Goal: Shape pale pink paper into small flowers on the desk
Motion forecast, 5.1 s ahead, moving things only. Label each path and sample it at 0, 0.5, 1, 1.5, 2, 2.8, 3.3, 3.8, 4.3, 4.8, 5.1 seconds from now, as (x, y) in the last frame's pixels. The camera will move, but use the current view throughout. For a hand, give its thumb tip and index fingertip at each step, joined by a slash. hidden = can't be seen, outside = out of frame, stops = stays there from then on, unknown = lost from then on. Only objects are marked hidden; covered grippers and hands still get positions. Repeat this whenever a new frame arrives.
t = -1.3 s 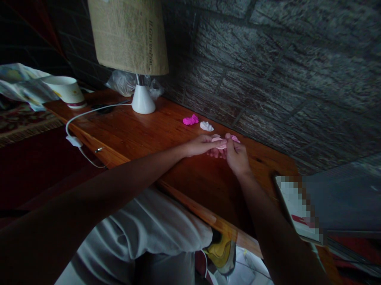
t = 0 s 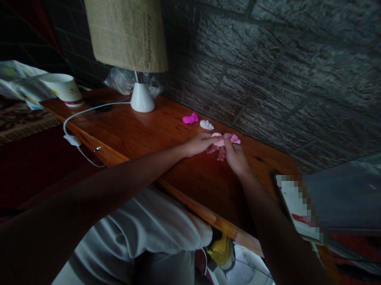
right hand: (226, 133)/(222, 155) (222, 133)/(223, 155) (223, 133)/(222, 156) (221, 135)/(223, 153) (220, 138)/(218, 146) (223, 134)/(223, 152) (223, 134)/(223, 154) (227, 131)/(226, 151) (226, 131)/(226, 151) (227, 130)/(222, 148) (226, 130)/(225, 148)

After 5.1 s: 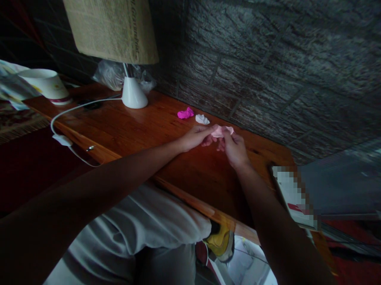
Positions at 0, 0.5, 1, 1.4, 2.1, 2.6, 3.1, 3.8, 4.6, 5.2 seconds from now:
left hand: (219, 126)/(213, 141) (218, 131)/(211, 144) (215, 130)/(210, 141) (216, 131)/(212, 142) (219, 133)/(213, 140) (220, 133)/(213, 141) (220, 133)/(213, 141) (219, 131)/(214, 141) (218, 136)/(212, 142) (218, 128)/(216, 137)
right hand: (221, 123)/(221, 142) (216, 128)/(218, 138) (218, 127)/(217, 141) (216, 130)/(218, 145) (216, 127)/(216, 142) (218, 125)/(219, 142) (216, 129)/(217, 141) (223, 123)/(221, 144) (218, 125)/(216, 144) (218, 125)/(217, 143)

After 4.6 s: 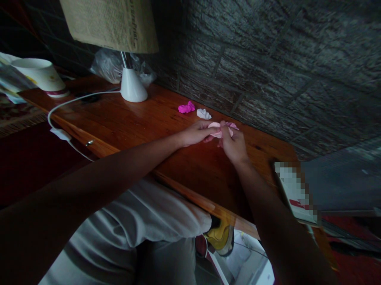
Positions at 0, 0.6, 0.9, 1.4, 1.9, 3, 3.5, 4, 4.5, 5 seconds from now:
left hand: (221, 130)/(214, 137) (220, 123)/(218, 132) (221, 123)/(217, 132) (224, 122)/(216, 133) (228, 127)/(214, 139) (226, 125)/(218, 130) (222, 120)/(216, 126) (225, 125)/(219, 128) (223, 124)/(218, 124) (221, 124)/(218, 122)
right hand: (221, 119)/(218, 139) (221, 119)/(219, 138) (219, 122)/(217, 139) (226, 117)/(219, 140) (232, 116)/(217, 140) (233, 115)/(221, 140) (219, 121)/(223, 136) (225, 119)/(223, 133) stops

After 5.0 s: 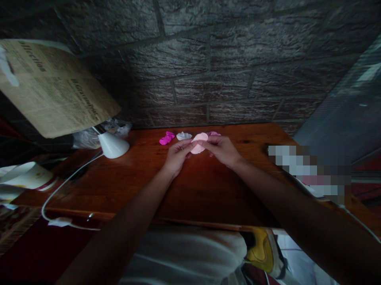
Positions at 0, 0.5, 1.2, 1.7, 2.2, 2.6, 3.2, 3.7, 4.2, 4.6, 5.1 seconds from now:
right hand: (197, 141)/(205, 150) (195, 144)/(204, 151) (194, 146)/(204, 153) (193, 148)/(204, 155) (192, 149)/(202, 154) (195, 148)/(203, 155) (195, 149)/(200, 155) (194, 150)/(198, 154) (193, 151)/(199, 155) stops

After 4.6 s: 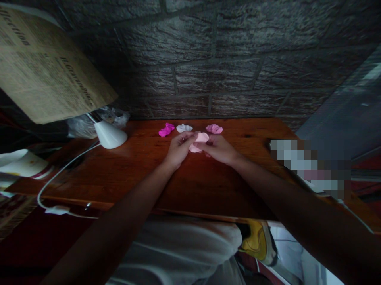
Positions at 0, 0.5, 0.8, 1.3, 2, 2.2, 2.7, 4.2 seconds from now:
left hand: (200, 135)/(198, 138) (201, 136)/(200, 137) (202, 137)/(199, 138) (203, 137)/(201, 135) (204, 136)/(202, 140) (206, 140)/(203, 139) (204, 138)/(201, 140) (198, 133)/(197, 135)

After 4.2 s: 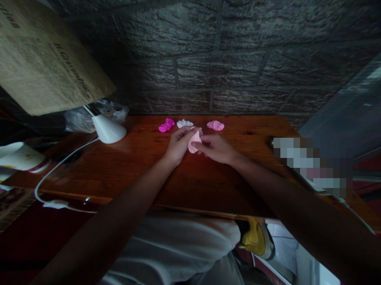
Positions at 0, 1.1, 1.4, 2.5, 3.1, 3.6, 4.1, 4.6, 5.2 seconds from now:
left hand: (199, 129)/(198, 131) (205, 132)/(202, 135) (204, 132)/(202, 136) (207, 138)/(204, 138) (206, 135)/(203, 136) stops

